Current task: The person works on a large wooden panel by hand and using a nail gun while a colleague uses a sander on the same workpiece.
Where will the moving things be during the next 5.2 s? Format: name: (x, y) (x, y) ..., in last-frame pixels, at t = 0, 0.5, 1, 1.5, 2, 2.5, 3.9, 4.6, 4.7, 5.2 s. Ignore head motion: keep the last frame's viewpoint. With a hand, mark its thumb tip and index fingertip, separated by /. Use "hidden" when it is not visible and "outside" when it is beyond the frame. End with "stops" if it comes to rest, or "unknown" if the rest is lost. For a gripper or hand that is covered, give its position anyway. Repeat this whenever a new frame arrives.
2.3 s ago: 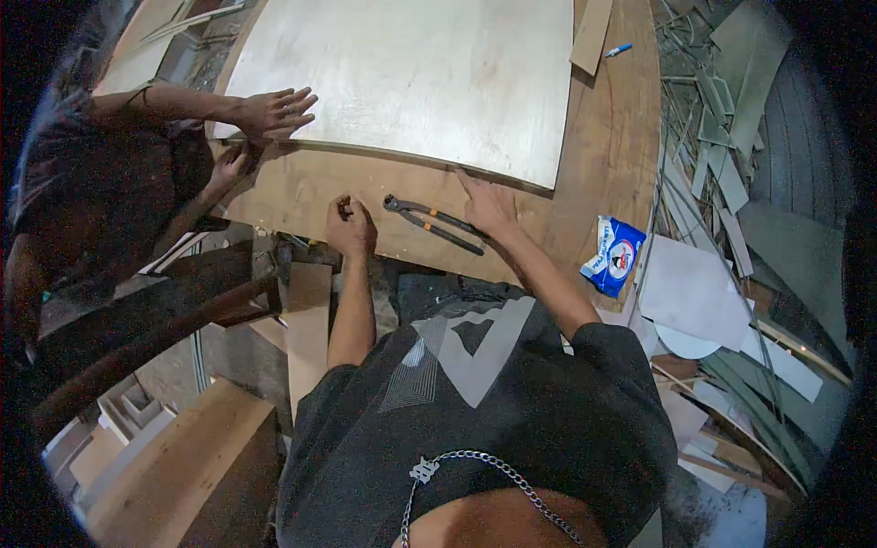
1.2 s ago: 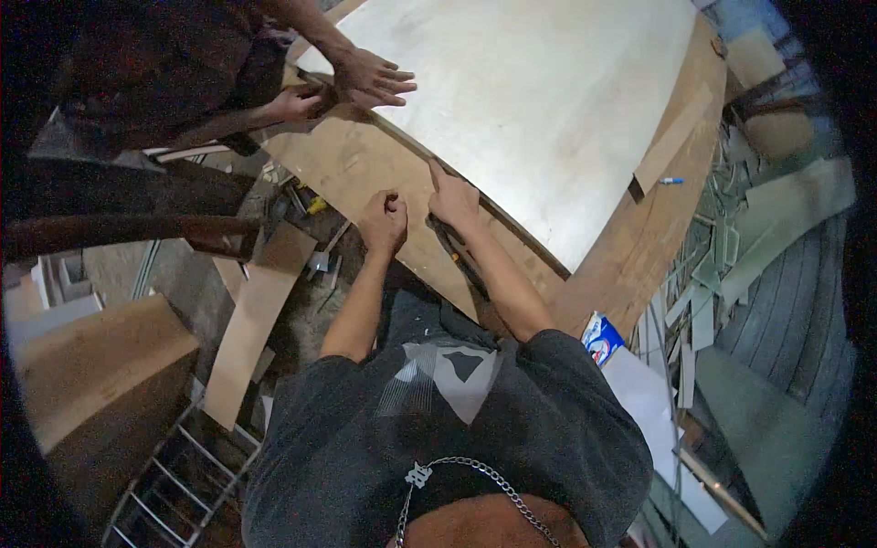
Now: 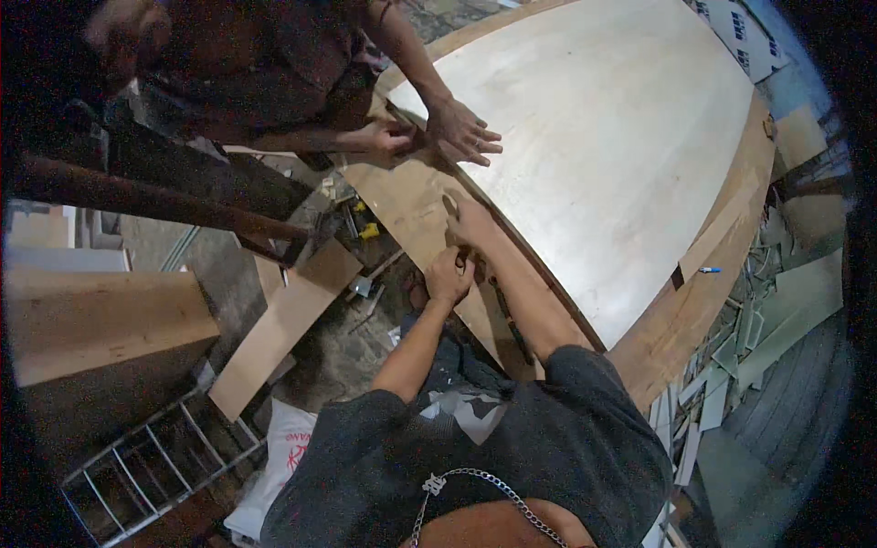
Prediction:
large pale wooden panel: (603, 144) (603, 144) (603, 144) (603, 144) (603, 144) (603, 144) (603, 144) (569, 67) (570, 65) (548, 97)
left hand: (468, 256)/(461, 251) (460, 247)/(457, 239) (461, 246)/(454, 238) (458, 247)/(451, 240) (463, 248)/(457, 243) (463, 247)/(457, 242) (473, 243)/(466, 236) (468, 222)/(435, 197) (452, 200)/(415, 166) (462, 168)/(426, 146)
right hand: (449, 212)/(448, 185) (550, 305)/(554, 299) (574, 348)/(592, 331) (564, 329)/(566, 327) (567, 324)/(567, 325) (568, 322)/(570, 326) (584, 309)/(582, 301) (623, 293)/(626, 272) (622, 295)/(636, 277) (605, 301)/(595, 286)

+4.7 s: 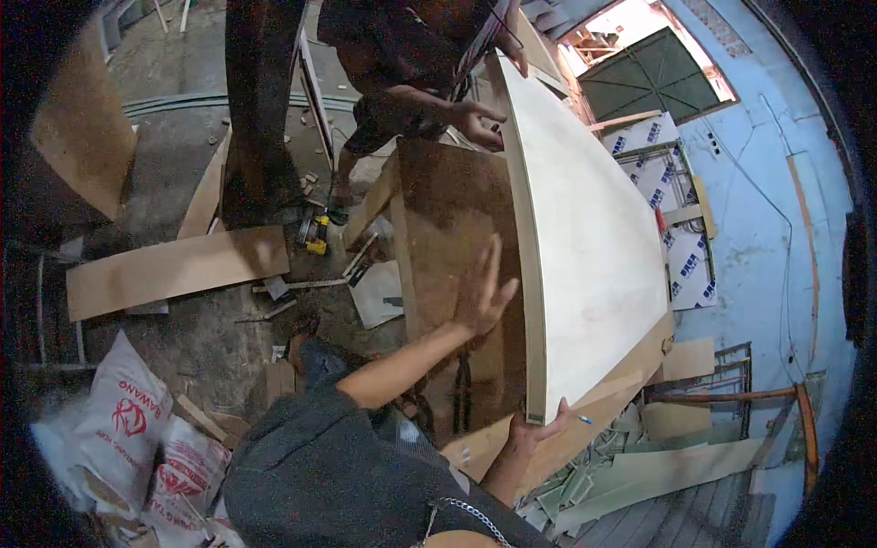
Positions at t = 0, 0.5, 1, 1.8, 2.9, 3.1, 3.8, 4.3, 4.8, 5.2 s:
large pale wooden panel: (586, 240) (561, 247) (536, 249) (548, 265) (560, 279) (560, 282) (541, 297) (544, 283) (545, 305) (551, 312)
black and orange pincers: (462, 388) hidden hidden hidden hidden hidden (452, 412) (434, 424) (408, 408) (445, 438)
left hand: (511, 277)/(487, 236) (503, 259)/(478, 224) (462, 283)/(442, 251) (459, 291)/(441, 260) (452, 293)/(435, 260) (450, 267)/(431, 243) (442, 401)/(443, 389) (420, 420)/(431, 406) (385, 386)/(400, 388) (424, 422)/(441, 423)
right hand: (547, 399)/(556, 393) (529, 401)/(518, 389) (497, 385)/(480, 386) (499, 391)/(485, 395) (495, 388)/(476, 391) (492, 389)/(478, 391) (500, 390)/(486, 381) (492, 389)/(478, 381) (487, 419)/(486, 422) (462, 463)/(460, 459)

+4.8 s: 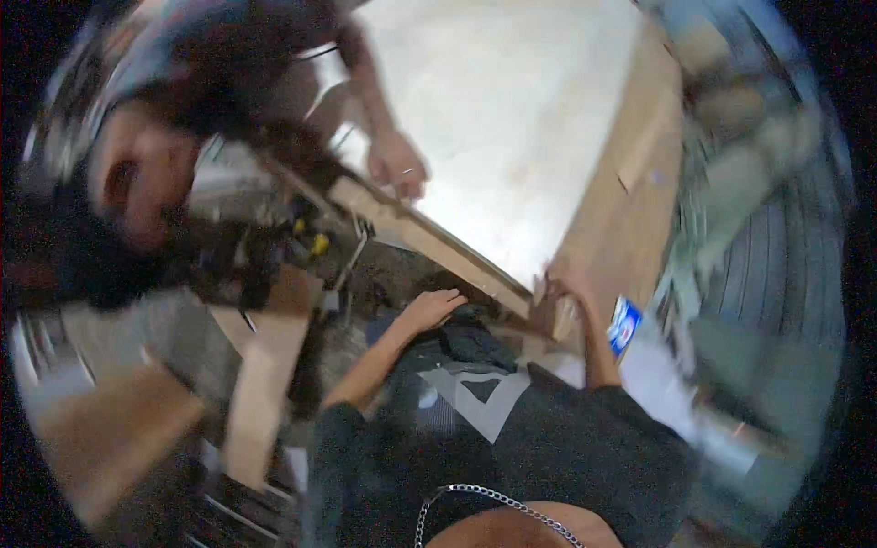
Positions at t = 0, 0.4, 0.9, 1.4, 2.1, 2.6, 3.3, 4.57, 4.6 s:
black and orange pincers: (476, 312) (512, 325) (588, 284) (602, 278) stops
left hand: (445, 314)/(456, 303) (489, 328)/(503, 316) (592, 277)/(587, 267) (519, 312)/(504, 300) (430, 345)/(416, 331) (368, 362)/(356, 351) (426, 222)/(396, 210) (436, 229)/(397, 217) (430, 231)/(393, 219)
right hand: (549, 252)/(551, 252) (553, 323)/(551, 316) (556, 307)/(569, 296) (634, 272)/(629, 265) (539, 275)/(545, 250) (524, 255)/(527, 239) (503, 272)/(515, 253) (506, 282)/(508, 261) (503, 282)/(504, 261)

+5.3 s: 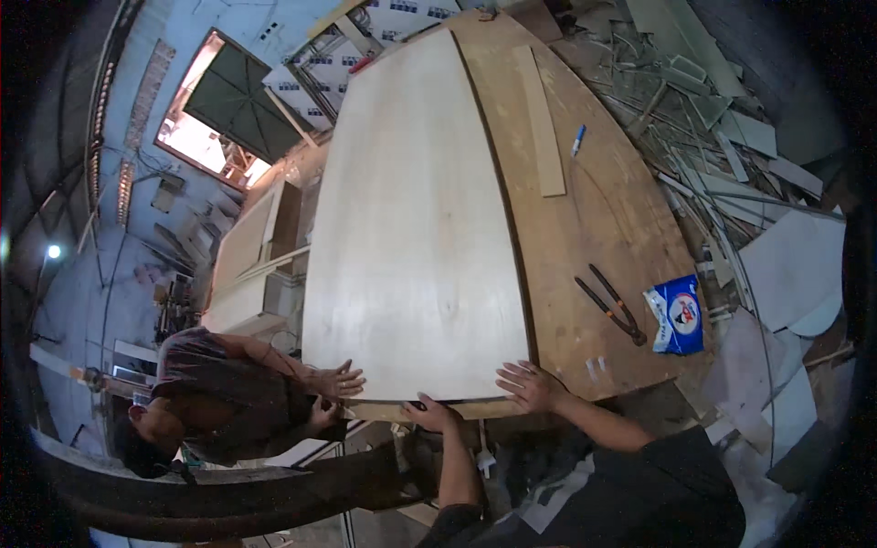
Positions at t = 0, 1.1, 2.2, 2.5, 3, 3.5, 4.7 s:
left hand: (421, 389)/(406, 398) (437, 375)/(428, 382) (431, 385)/(422, 394) stops
right hand: (514, 394)/(501, 377) (526, 380)/(516, 364) (508, 380)/(499, 343) (542, 402)/(525, 376) (527, 370)/(530, 329) (529, 352)/(539, 298) (525, 386)/(524, 344)

